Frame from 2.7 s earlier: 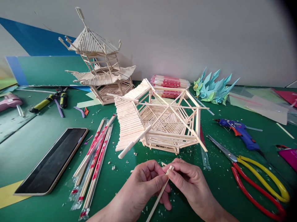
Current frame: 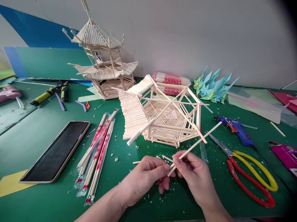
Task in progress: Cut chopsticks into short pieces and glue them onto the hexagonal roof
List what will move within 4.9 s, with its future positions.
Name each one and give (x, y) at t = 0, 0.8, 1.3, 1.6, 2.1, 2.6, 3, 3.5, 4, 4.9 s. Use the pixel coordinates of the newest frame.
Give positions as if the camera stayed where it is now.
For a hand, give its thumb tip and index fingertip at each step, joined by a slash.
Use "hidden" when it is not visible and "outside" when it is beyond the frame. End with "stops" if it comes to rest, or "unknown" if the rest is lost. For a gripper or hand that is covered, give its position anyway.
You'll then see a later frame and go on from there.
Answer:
long wooden chopstick: (194, 146) (197, 139) (194, 139) (191, 141) (191, 141) (191, 141) (192, 141) (193, 142) (193, 142) (196, 140)
short chopstick piece: (171, 166) (175, 163) (176, 162) (175, 165) (175, 165) (175, 165) (176, 163) stops
left hand: (175, 165)/(177, 180) (177, 167)/(174, 184) (173, 167)/(175, 183) (173, 168)/(174, 182) (172, 167)/(175, 179) (171, 164)/(176, 178) (176, 173)/(173, 183) (176, 172)/(174, 181) (172, 165)/(175, 180) (176, 167)/(177, 180)
right hand: (173, 159)/(173, 161) (172, 165)/(172, 173) (172, 162)/(174, 171) (171, 164)/(173, 173) (171, 163)/(172, 172) (171, 161)/(174, 171) (171, 161)/(175, 172) (172, 161)/(176, 171) (172, 160)/(174, 169) (172, 160)/(174, 169)

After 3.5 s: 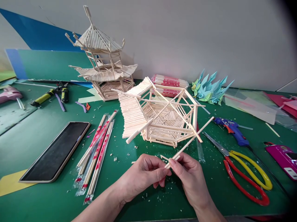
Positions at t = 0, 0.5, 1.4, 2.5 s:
left hand: (173, 171)/(171, 179) (169, 163)/(172, 178) (173, 166)/(174, 178) (168, 163)/(172, 177)

